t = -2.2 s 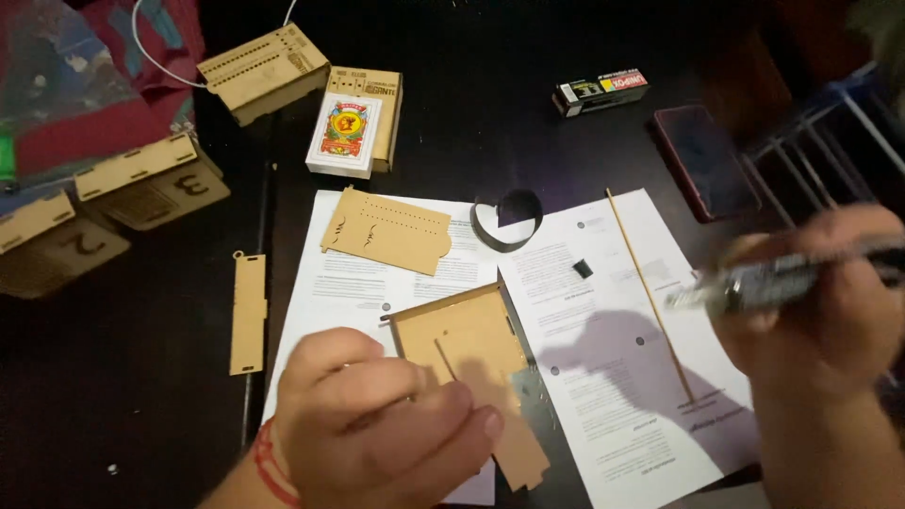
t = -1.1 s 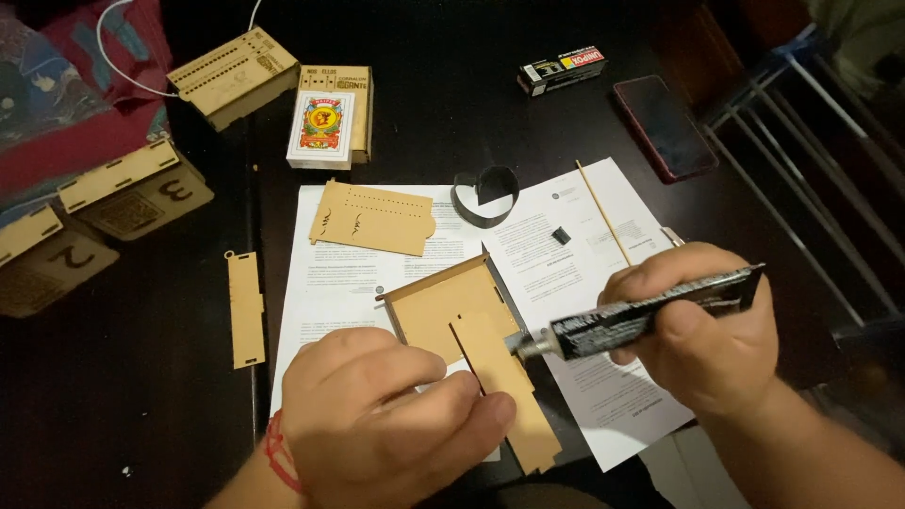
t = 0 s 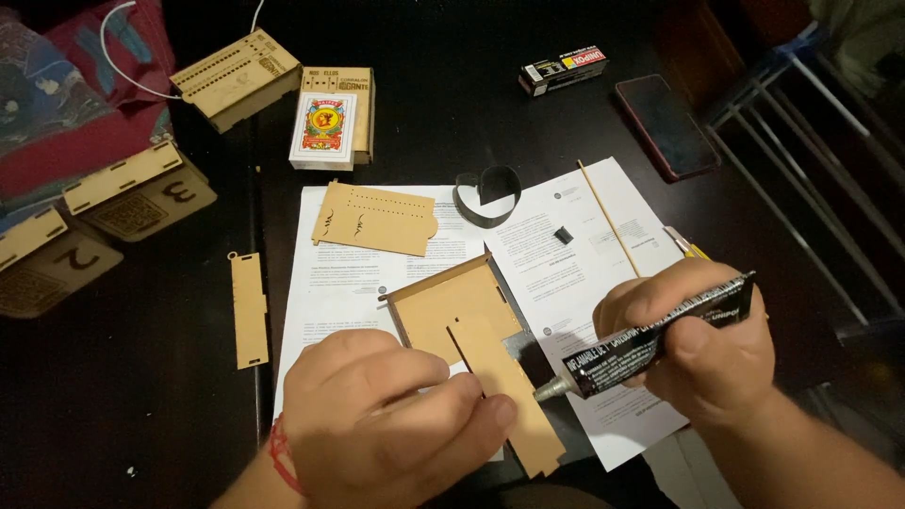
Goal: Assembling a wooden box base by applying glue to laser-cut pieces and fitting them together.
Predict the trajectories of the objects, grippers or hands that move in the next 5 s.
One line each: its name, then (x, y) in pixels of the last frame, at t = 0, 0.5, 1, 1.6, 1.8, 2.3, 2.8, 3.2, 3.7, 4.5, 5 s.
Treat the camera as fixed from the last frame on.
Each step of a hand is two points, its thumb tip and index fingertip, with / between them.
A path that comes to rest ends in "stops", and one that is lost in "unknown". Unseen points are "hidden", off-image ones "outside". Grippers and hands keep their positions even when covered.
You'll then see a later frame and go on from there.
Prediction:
black glue tube: (653, 341) (627, 319) (688, 248) (683, 264) (647, 304) (628, 304) (594, 273) (605, 273) (618, 329) (639, 350) (667, 361)
narrow tabbed wooden side panel: (508, 396) (509, 399) (506, 365) (428, 266) (430, 261) (443, 276) (443, 278) (471, 290) (469, 292) (466, 270) (469, 274)
left hand: (504, 405)/(473, 398) (502, 410)/(482, 398) (470, 362)/(492, 364) (402, 260)/(411, 255) (404, 257)/(416, 247) (420, 266)/(431, 263) (422, 272)/(437, 263) (450, 277)/(461, 280) (449, 301)/(453, 287) (441, 273)/(445, 271) (444, 280)/(440, 265)
right hand: (682, 333)/(634, 321) (653, 303)/(616, 292) (731, 242)/(697, 229) (717, 273)/(694, 262) (654, 347)/(649, 299) (615, 328)/(610, 311) (592, 287)/(582, 245) (595, 289)/(585, 248) (628, 343)/(585, 299) (616, 382)/(656, 346) (683, 375)/(678, 347)

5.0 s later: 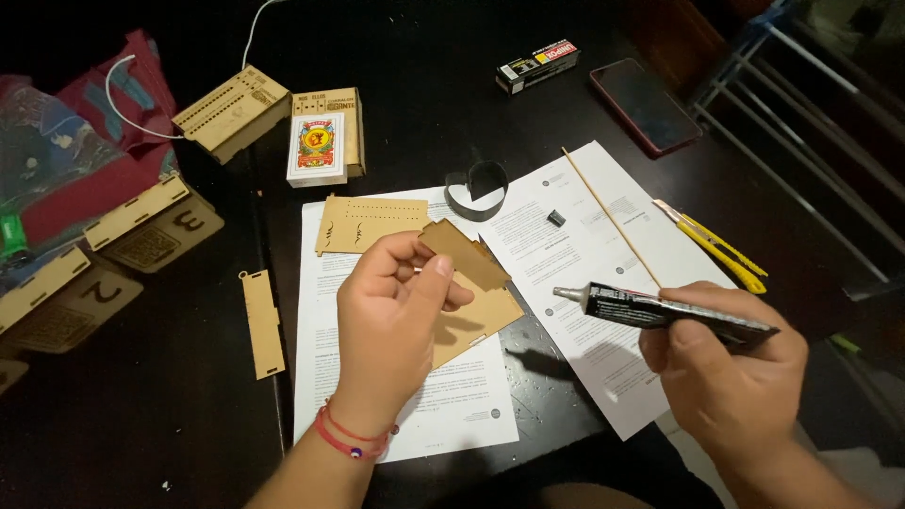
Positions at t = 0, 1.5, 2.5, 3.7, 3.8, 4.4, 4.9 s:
black glue tube: (665, 315) (626, 422) (564, 385) (559, 389) (571, 390) (552, 405) (574, 406)
narrow tabbed wooden side panel: (465, 256) (474, 266) (479, 272) stops
left hand: (442, 264)/(438, 251) (454, 263)/(458, 260) (461, 273)/(461, 269) stops
right hand: (681, 326)/(673, 301) (648, 443)/(624, 406) (576, 407)/(566, 375) (572, 414)/(564, 379) (575, 404)/(572, 377) (575, 431)/(558, 394) (603, 434)/(578, 398)

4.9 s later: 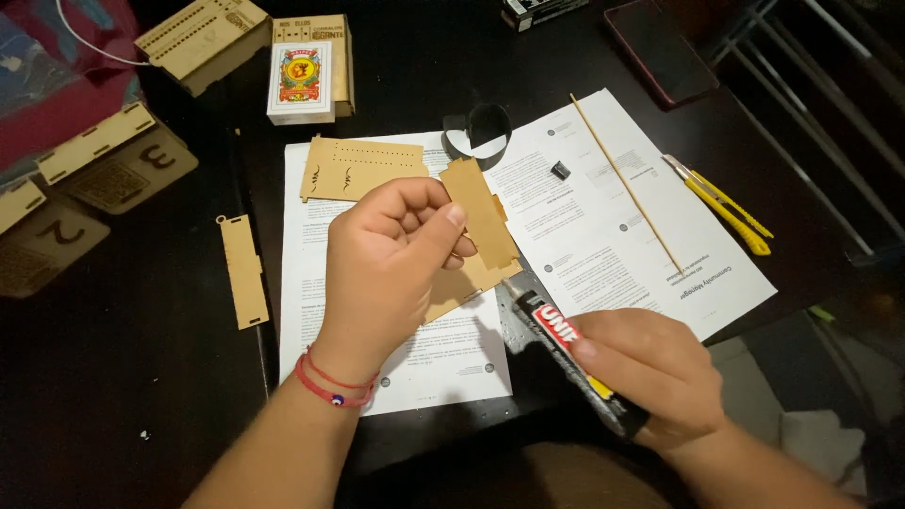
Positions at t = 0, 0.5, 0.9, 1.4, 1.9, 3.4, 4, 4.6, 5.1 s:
black glue tube: (575, 356) (779, 199) (711, 329) (643, 344) (633, 347) (626, 353) (730, 179) (637, 210) (607, 208)
narrow tabbed wooden side panel: (479, 215) (477, 278) (451, 318) (463, 322) (465, 330) (459, 328) (161, 196) (418, 188) (448, 200)
left hand: (456, 210)/(458, 212) (459, 247)/(457, 249) (450, 271)/(439, 282) (459, 301)/(450, 284) (465, 310)/(452, 293) (460, 308)/(448, 288) (136, 160)/(147, 171) (394, 175)/(404, 178) (422, 201)/(423, 183)
right hand: (605, 384)/(581, 348) (809, 226)/(776, 210) (744, 337)/(674, 309) (638, 343)/(625, 329) (632, 357)/(620, 328) (632, 367)/(615, 342) (735, 194)/(694, 193) (642, 263)/(622, 209) (595, 226)/(609, 214)

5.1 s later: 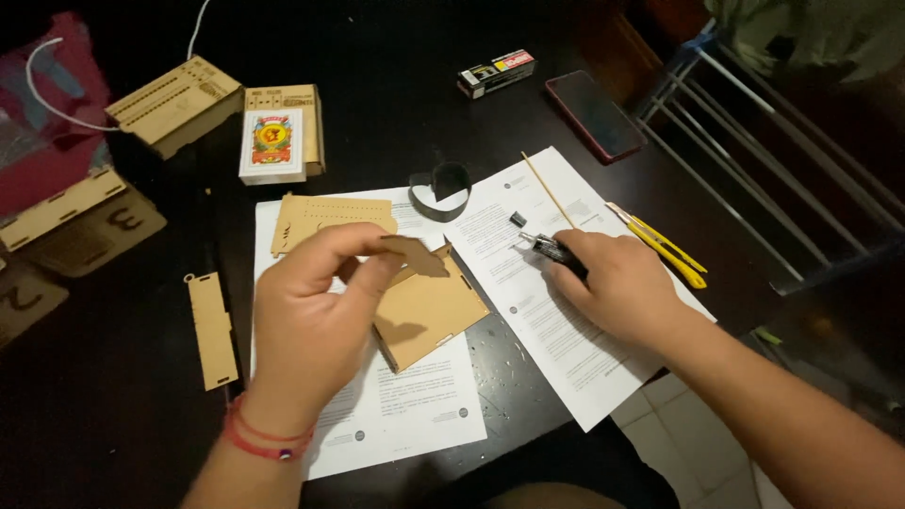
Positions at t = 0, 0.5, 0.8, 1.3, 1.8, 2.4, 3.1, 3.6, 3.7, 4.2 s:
narrow tabbed wooden side panel: (414, 256) (440, 272) (459, 298) (450, 303) (482, 266) (467, 282) (462, 279) stops
left hand: (391, 257)/(391, 241) (416, 271)/(433, 265) (431, 304)/(445, 292) (429, 303)/(437, 292) (402, 269)/(402, 249) (399, 273)/(397, 296) (374, 291)/(395, 303) stops
right hand: (551, 271)/(563, 259) (549, 264)/(546, 231) (506, 278)/(490, 265) (488, 287)/(485, 296) (492, 286)/(502, 291) (477, 280)/(490, 295) (476, 279)/(483, 291) (473, 277)/(478, 288) stops

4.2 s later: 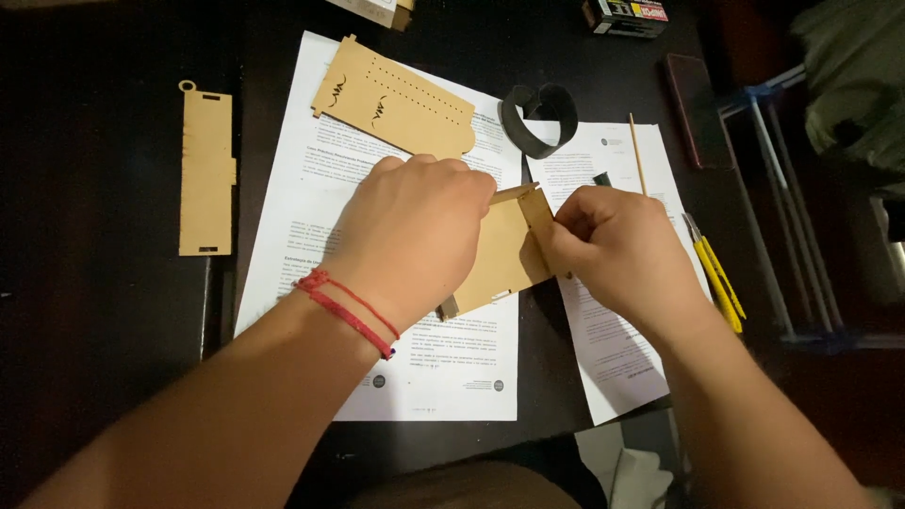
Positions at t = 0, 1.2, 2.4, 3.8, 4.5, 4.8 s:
partly assembled wooden box base: (496, 253) (490, 248) (495, 242) (495, 232) stops
left hand: (435, 211)/(457, 230) (439, 212)/(463, 224) (446, 211)/(470, 220) (443, 228)/(466, 222) (440, 221)/(463, 225) (439, 231)/(464, 223)
right hand: (560, 235)/(563, 254) (553, 220)/(555, 232) (553, 217)/(580, 245) (555, 219)/(565, 235) (553, 216)/(571, 239) (552, 215)/(555, 230)

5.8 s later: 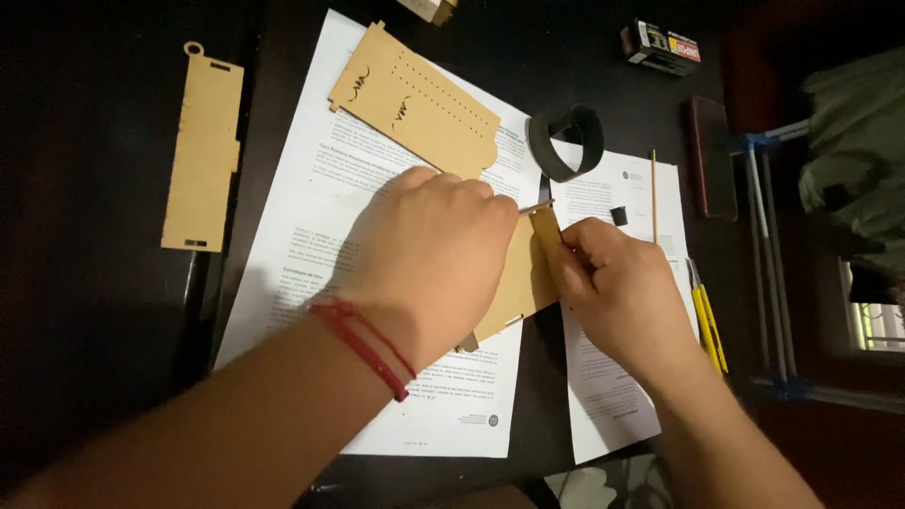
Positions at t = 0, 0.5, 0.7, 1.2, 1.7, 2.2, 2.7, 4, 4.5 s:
narrow tabbed wooden side panel: (549, 247) (548, 245) (549, 244) (569, 244) (680, 133) (706, 244) (694, 262) (747, 287) (765, 283)
partly assembled wooden box base: (518, 277) (511, 278) (510, 278) (526, 287) (619, 202) (674, 188) (684, 194) (705, 243) (688, 290)
left hand: (457, 238)/(479, 251) (457, 230)/(483, 250) (449, 231)/(484, 250) (530, 238)/(518, 251) (570, 182)/(584, 125) (617, 220)/(623, 176) (639, 225)/(658, 195) (686, 304)/(700, 262) (642, 310)/(652, 256)
right hand: (565, 252)/(572, 268) (558, 245)/(586, 281) (561, 244)/(589, 278) (592, 251)/(580, 258) (715, 205)/(681, 93) (670, 265)/(691, 187) (643, 277)/(681, 205) (732, 324)/(695, 233) (771, 322)/(699, 236)

